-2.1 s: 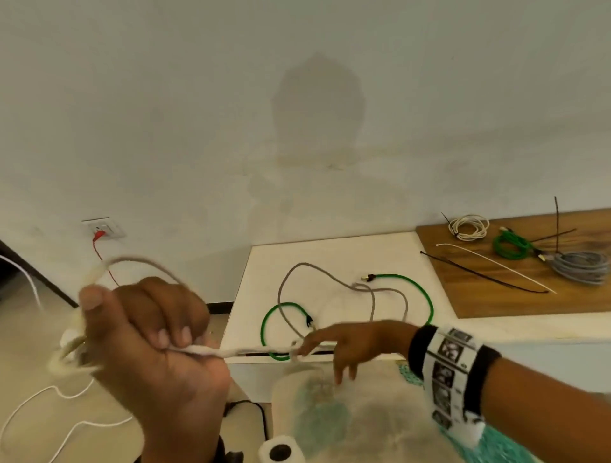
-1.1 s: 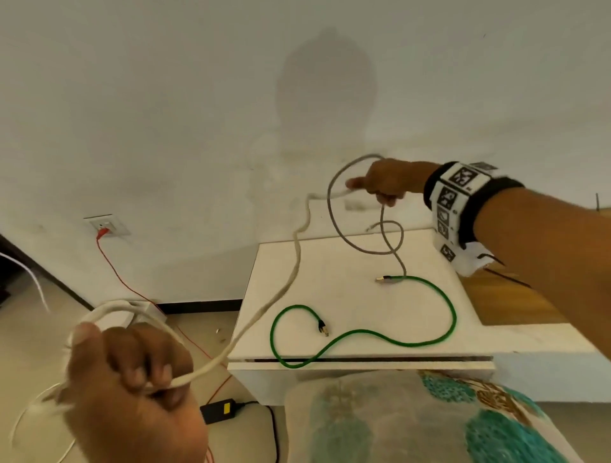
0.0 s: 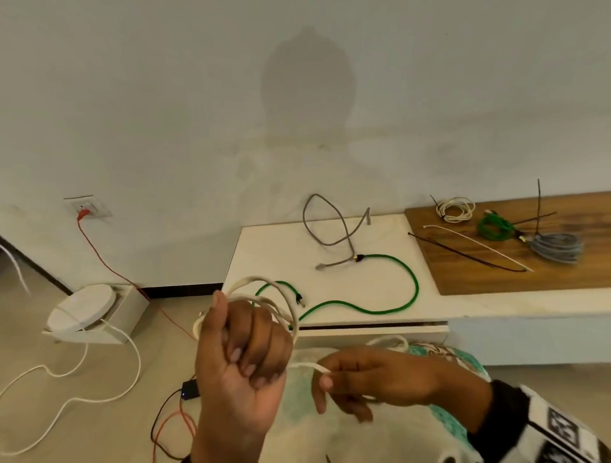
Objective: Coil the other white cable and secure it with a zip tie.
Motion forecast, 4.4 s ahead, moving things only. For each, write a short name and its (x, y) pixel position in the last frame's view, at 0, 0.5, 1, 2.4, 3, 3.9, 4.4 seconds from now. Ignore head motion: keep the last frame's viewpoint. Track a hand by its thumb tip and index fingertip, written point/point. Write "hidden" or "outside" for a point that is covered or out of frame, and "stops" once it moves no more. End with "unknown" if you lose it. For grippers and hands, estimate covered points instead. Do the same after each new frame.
thick white network cable: (263, 301) (295, 338) (278, 338) (337, 375) (255, 330) (277, 325) (319, 375)
left hand: (236, 289)/(242, 360) (269, 327)/(246, 397) (315, 340)/(287, 396) (385, 370)/(393, 402) (285, 302)/(295, 306) (258, 285)/(285, 278) (297, 336)/(325, 354)
right hand: (317, 374)/(318, 403) (327, 314)/(339, 336) (324, 329)/(346, 334) (312, 345)/(337, 324) (301, 354)/(285, 316) (312, 380)/(300, 404) (336, 381)/(314, 372)

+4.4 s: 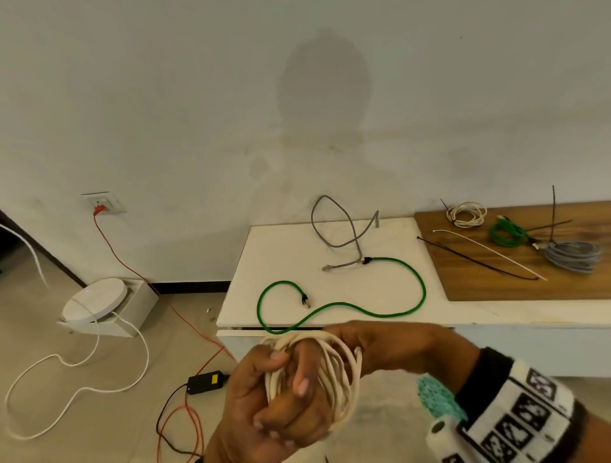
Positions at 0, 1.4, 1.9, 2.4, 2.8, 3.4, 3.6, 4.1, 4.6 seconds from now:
thick white network cable: (320, 372) (339, 360) (343, 364) (348, 347) (359, 328) (378, 290) (374, 274) (384, 264) (364, 257)
left hand: (299, 332)/(325, 350) (336, 358)/(340, 393) (335, 333)/(353, 350) (332, 311)/(346, 351) (341, 262)/(359, 292) (384, 258)/(403, 283) (378, 265)/(383, 272) (382, 238)/(394, 276) (356, 235)/(360, 257)
right hand: (338, 380)/(316, 370) (316, 355)/(315, 352) (385, 307)/(376, 359) (364, 307)/(381, 344) (358, 286)/(358, 330) (377, 262)/(373, 249) (364, 257)/(357, 233) (388, 242)/(380, 231) (412, 246)/(412, 241)

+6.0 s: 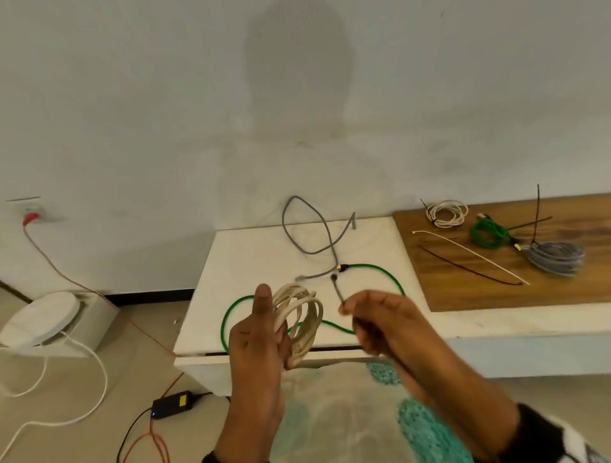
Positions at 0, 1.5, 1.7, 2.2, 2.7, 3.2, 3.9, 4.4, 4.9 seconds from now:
thick white network cable: (299, 320) (278, 446) (286, 431) (288, 443) (305, 450) (301, 451) (304, 457) outside outside
black zip tie: (346, 304) outside outside (417, 437) outside outside outside outside outside
left hand: (265, 289)/(281, 331) (242, 398)/(286, 451) (232, 382)/(274, 415) (241, 390)/(275, 452) (263, 391)/(300, 433) (264, 383)/(306, 426) (272, 378)/(310, 422) (272, 418)/(313, 422) (279, 417)/(321, 427)
right hand: (348, 308)/(340, 319) outside outside (451, 442)/(431, 329) (312, 370)/(294, 351) (310, 400)/(297, 399) (292, 401)/(288, 388) (294, 425)/(287, 411) (293, 410)/(291, 401)

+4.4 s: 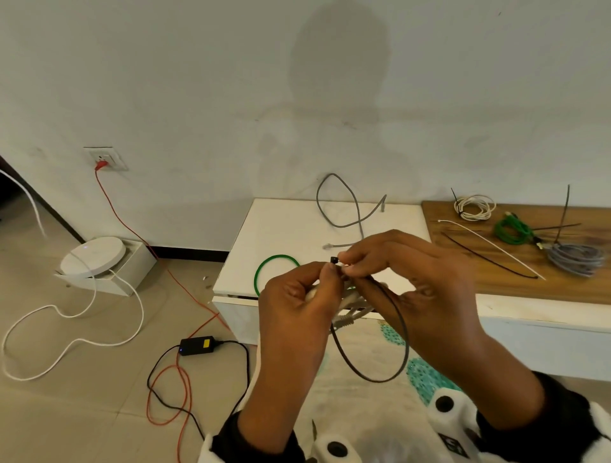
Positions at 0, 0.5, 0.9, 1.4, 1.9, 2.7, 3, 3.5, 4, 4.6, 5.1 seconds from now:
thick white network cable: (350, 304) (353, 306) (370, 307) (386, 326) (408, 328) (412, 336) (375, 335) (382, 317) (406, 310) (422, 247) (432, 232)
black zip tie: (384, 380) (384, 378) (401, 360) (319, 361) (313, 354) (374, 262) (353, 271) (399, 202) (415, 207) (438, 234) (452, 218)
left hand: (344, 258)/(369, 267) (347, 260)/(372, 275) (355, 263)/(370, 290) (383, 279)/(392, 299) (389, 281)/(382, 310) (408, 284)/(400, 315) (383, 295)/(369, 327) (389, 284)/(385, 305) (411, 270)/(403, 297) (429, 242)/(419, 229) (429, 245)/(424, 215)
right hand: (353, 273)/(347, 269) (354, 264)/(351, 263) (350, 269)/(349, 250) (371, 277)/(351, 265) (369, 267)/(362, 240) (374, 235)/(376, 234) (371, 244)/(358, 277) (367, 266)/(373, 271) (390, 251)/(393, 255) (431, 253)/(425, 250) (438, 235)/(429, 236)

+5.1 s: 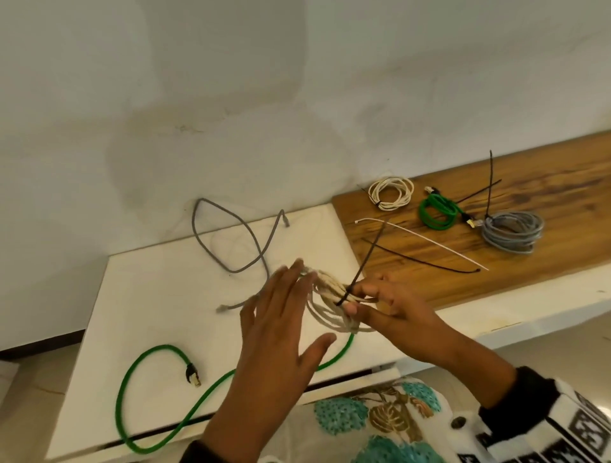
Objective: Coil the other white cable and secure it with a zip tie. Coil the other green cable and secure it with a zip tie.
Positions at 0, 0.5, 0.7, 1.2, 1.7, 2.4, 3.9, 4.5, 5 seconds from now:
thick white network cable: (336, 304) (326, 401) (324, 434) (292, 442) (295, 405) (322, 331) (431, 195) (438, 194) (438, 194)
black zip tie: (361, 267) (316, 347) (313, 296) (305, 306) (309, 402) (363, 295) (429, 177) (433, 187) (433, 187)
left hand: (336, 335)/(318, 275) (328, 397)/(322, 368) (324, 417)/(324, 393) (287, 394)/(284, 406) (295, 354)/(314, 362) (325, 320)/(322, 318) (292, 315)/(290, 287) (282, 317)/(279, 288) (158, 334)/(159, 320)
right hand: (346, 307)/(335, 305) (320, 327)/(310, 351) (304, 340)/(310, 350) (285, 339)/(294, 352) (298, 356)/(291, 355) (321, 331)/(314, 310) (435, 214)/(447, 186) (425, 236)/(425, 238) (322, 268)/(318, 269)

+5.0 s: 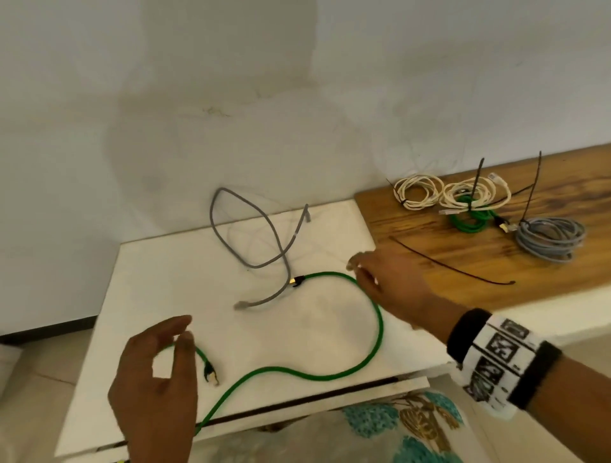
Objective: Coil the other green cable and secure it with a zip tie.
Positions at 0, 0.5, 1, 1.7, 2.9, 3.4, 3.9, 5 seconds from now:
green network cable: (291, 372) (291, 372) (287, 371) outside hidden hidden hidden outside
left hand: (188, 334)/(189, 319) (193, 380)/(198, 380) (147, 400)/(157, 384) unknown
right hand: (356, 268)/(350, 269) (384, 269)/(385, 260) (341, 273)/(344, 274) unknown

